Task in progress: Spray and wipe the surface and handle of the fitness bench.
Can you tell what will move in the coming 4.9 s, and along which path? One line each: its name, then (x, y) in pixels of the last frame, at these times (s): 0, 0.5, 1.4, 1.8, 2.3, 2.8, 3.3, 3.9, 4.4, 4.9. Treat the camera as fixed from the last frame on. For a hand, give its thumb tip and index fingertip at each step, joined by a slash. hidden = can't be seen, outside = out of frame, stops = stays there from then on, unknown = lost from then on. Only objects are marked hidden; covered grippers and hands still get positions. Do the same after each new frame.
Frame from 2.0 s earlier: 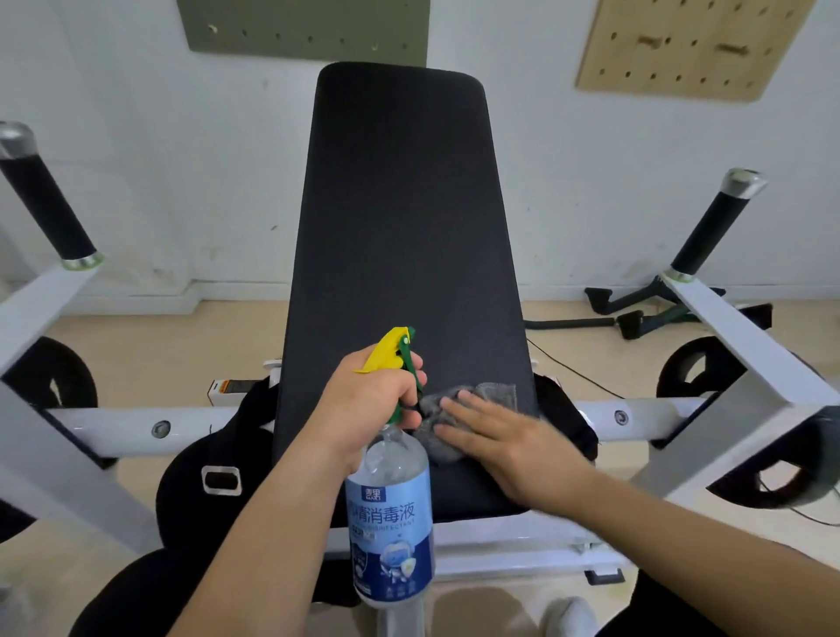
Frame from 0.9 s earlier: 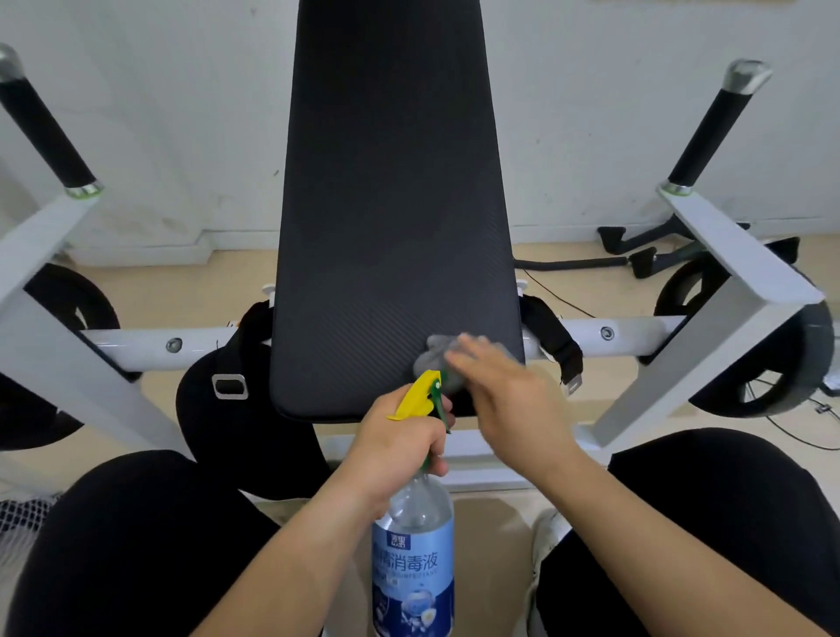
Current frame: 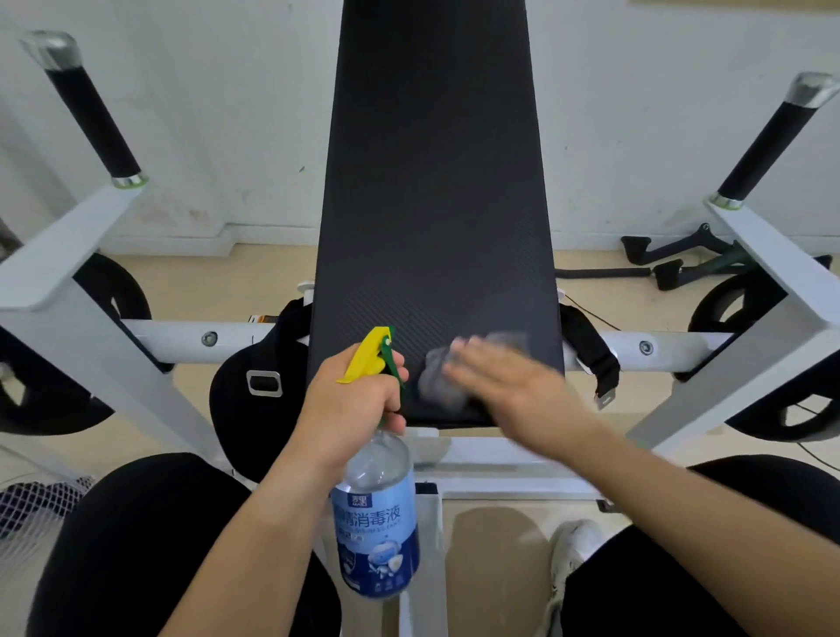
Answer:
disinfectant spray bottle with yellow nozzle: (374, 483) (330, 464) (290, 501) (264, 472) (275, 460) (315, 442) (273, 320) (247, 267) (266, 275) (211, 292)
gray cleaning cloth: (459, 370) (437, 338) (422, 181) (349, 360) (365, 304) (448, 335) (425, 131) (355, 272) (355, 316) (336, 164)
left hand: (390, 403)/(407, 374) (337, 382)/(352, 350) (314, 418)/(325, 401) (273, 389)/(287, 358) (287, 379)/(302, 349) (320, 367)/(338, 335) (309, 252)/(330, 239) (279, 202)/(302, 191) (289, 211)/(313, 196) (234, 234)/(263, 218)
right hand: (494, 386)/(454, 363) (472, 359)/(423, 348) (450, 199)/(432, 167) (383, 392)/(335, 380) (395, 341)/(353, 323) (481, 378)/(435, 358) (454, 143)/(429, 120) (402, 285)/(359, 287) (394, 342)/(355, 341) (364, 192)/(325, 172)

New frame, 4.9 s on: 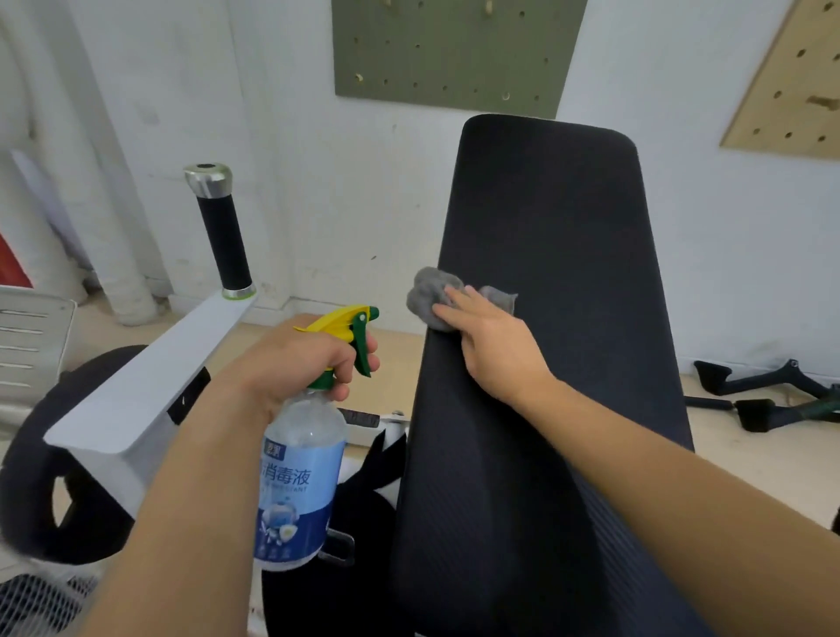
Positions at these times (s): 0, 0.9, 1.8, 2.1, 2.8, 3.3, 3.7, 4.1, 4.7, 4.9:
disinfectant spray bottle with yellow nozzle: (304, 444) (343, 396) (250, 522) (249, 551) (226, 564) (230, 628) outside outside outside (291, 515)
gray cleaning cloth: (446, 298) (432, 202) (407, 373) (410, 309) (379, 522) (393, 520) (418, 401) (402, 469) (400, 531) (396, 560)
left hand: (341, 378)/(372, 360) (366, 334)/(381, 328) (291, 448)/(322, 438) (294, 479)/(327, 468) (277, 486)/(309, 473) (298, 540)/(331, 527) (318, 635)/(343, 602) (291, 625)/(306, 607) (301, 530)/(334, 507) (335, 435)/(365, 416)
right hand: (472, 331)/(434, 304) (463, 208)/(441, 198) (406, 385)/(402, 397) (441, 289)/(412, 292) (388, 590)/(384, 595) (403, 579)/(385, 570) (475, 412)/(436, 394) (413, 533)/(390, 526) (410, 599)/(387, 589) (430, 571)/(405, 567)

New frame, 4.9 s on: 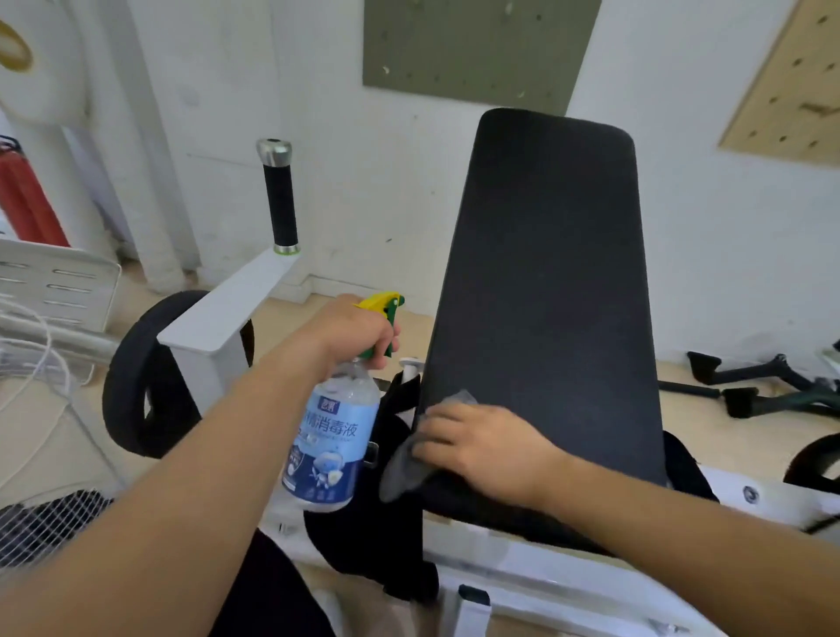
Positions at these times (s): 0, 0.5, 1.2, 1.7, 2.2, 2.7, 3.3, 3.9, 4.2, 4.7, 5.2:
disinfectant spray bottle with yellow nozzle: (341, 407) (410, 221) (435, 130) (408, 151) (406, 176) (416, 200) (403, 204) (408, 217) (397, 234) (383, 239) (400, 269)
gray cleaning cloth: (417, 449) (501, 130) (512, 78) (468, 157) (475, 165) (457, 106) (463, 129) (463, 123) (459, 187) (450, 212) (444, 147)
left hand: (375, 352)/(398, 339) (427, 191)/(443, 186) (458, 104)/(461, 115) (429, 129)/(439, 133) (422, 157)/(435, 150) (435, 175)/(438, 175) (418, 185)/(431, 180) (431, 194)/(436, 196) (416, 211)/(423, 212) (398, 208)/(408, 220) (421, 242)/(423, 243)
right hand: (444, 455)/(424, 457) (529, 113)/(510, 106) (542, 62)/(528, 65) (466, 171)/(472, 186) (459, 191)/(473, 194) (464, 95)/(466, 109) (479, 130)/(477, 137) (468, 119)/(472, 136) (471, 204)/(464, 210) (459, 223)/(452, 237) (453, 144)/(462, 159)

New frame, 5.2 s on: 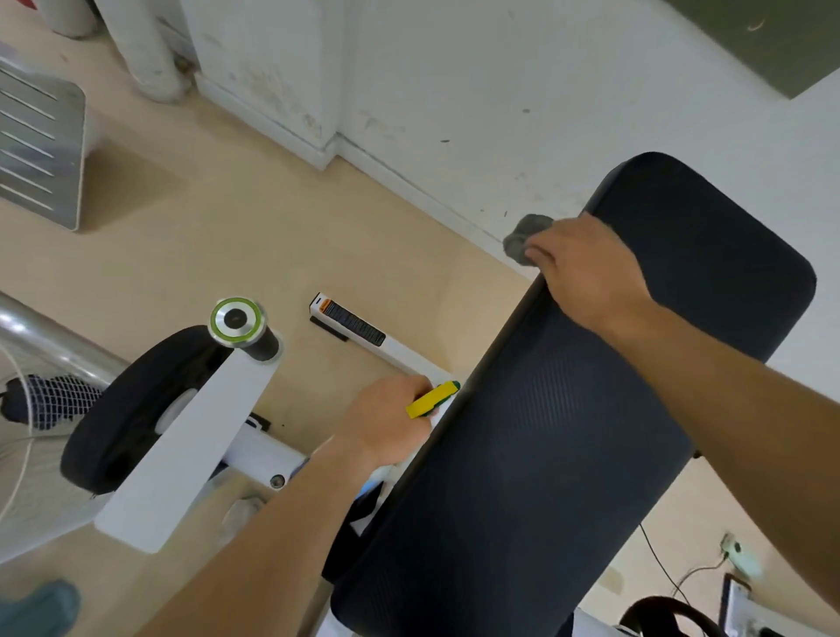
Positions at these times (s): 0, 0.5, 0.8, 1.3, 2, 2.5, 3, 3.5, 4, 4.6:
disinfectant spray bottle with yellow nozzle: (378, 473) (326, 482) (325, 486) (453, 363) (602, 168) (593, 167) (582, 153) (598, 157) (695, 242) (710, 227)
gray cleaning cloth: (528, 238) (456, 371) (429, 424) (665, 287) (708, 267) (717, 244) (624, 163) (622, 155) (783, 238) (784, 212)
left hand: (424, 409)/(424, 420) (363, 420)/(375, 412) (366, 420)/(379, 412) (497, 308)/(508, 303) (673, 148)/(660, 164) (657, 138)/(659, 144) (644, 110)/(657, 117) (668, 113)/(673, 115) (757, 217)/(757, 219) (767, 196)/(769, 200)
right hand: (541, 249)/(543, 269) (477, 379)/(459, 378) (420, 456)/(422, 454) (723, 277)/(694, 286) (679, 298)/(730, 266) (702, 274)/(735, 240) (652, 136)/(633, 167) (655, 131)/(635, 158) (820, 235)/(784, 268) (826, 209)/(787, 221)

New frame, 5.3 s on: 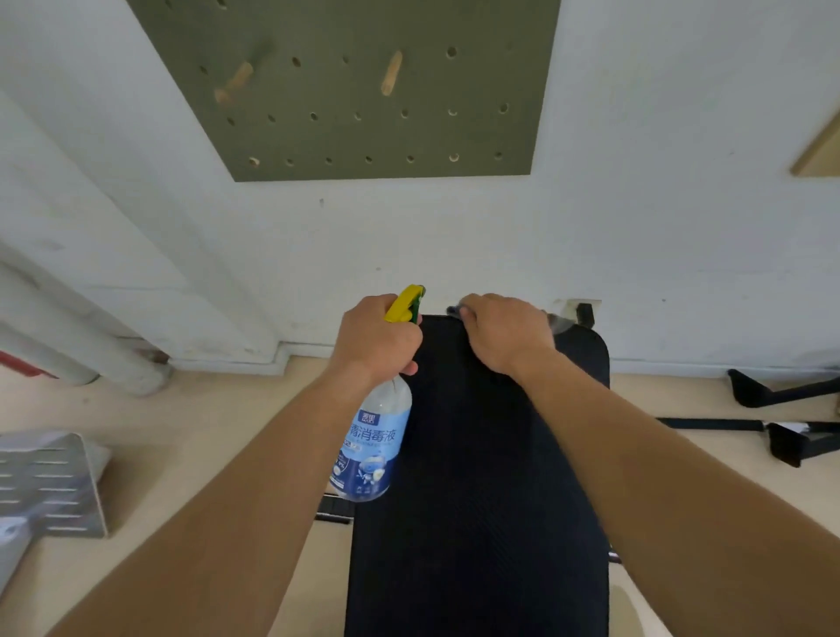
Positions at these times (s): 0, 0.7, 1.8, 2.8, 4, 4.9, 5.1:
disinfectant spray bottle with yellow nozzle: (383, 405) (501, 436) (580, 534) outside outside outside outside
gray cleaning cloth: (459, 311) (570, 319) (603, 354) (735, 506) outside (604, 545) (604, 564)
left hand: (401, 340)/(418, 329) (528, 360)/(538, 354) (583, 445)/(584, 438) (649, 562)/(647, 568) (622, 631)/(622, 620) (579, 586)/(589, 574) (571, 604)/(578, 593)
right hand: (469, 303)/(471, 310) (584, 334)/(577, 318) (594, 406)/(598, 365) (733, 512)/(700, 513) outside (598, 578)/(612, 530) (585, 617)/(599, 574)

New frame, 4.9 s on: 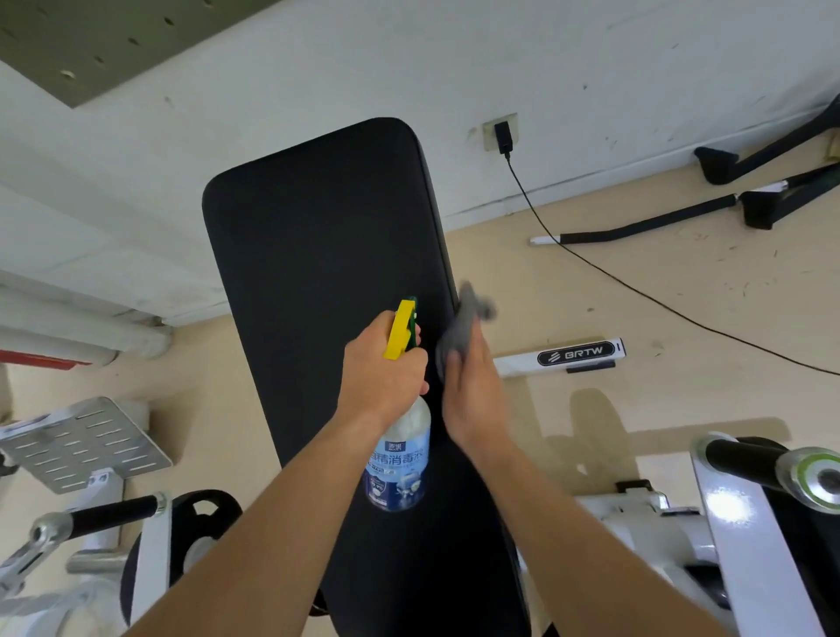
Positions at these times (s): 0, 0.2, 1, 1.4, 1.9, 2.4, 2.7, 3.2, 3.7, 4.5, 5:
disinfectant spray bottle with yellow nozzle: (403, 423) (397, 441) (457, 590) (438, 501) (445, 591) outside (423, 610) (444, 615) outside outside outside
gray cleaning cloth: (461, 328) (473, 347) (465, 325) (500, 464) (512, 530) (486, 438) (527, 552) (504, 505) (567, 593) (487, 462) (525, 608)
left hand: (407, 358)/(415, 347) (408, 376)/(414, 366) (463, 503)/(459, 510) (434, 424)/(438, 417) (453, 509)/(456, 506) (477, 601)/(473, 610) (437, 532)/(439, 525) (456, 539)/(462, 532) outside outside (463, 593)/(471, 586)
right hand: (455, 356)/(471, 315) (455, 391)/(472, 357) (465, 347)/(473, 307) (491, 483)/(498, 453) (501, 575)/(515, 530) (488, 452)/(496, 408) (507, 611)/(522, 560) (492, 551)/(510, 514) (582, 604)/(578, 602) (497, 475)/(490, 468) outside/(527, 631)

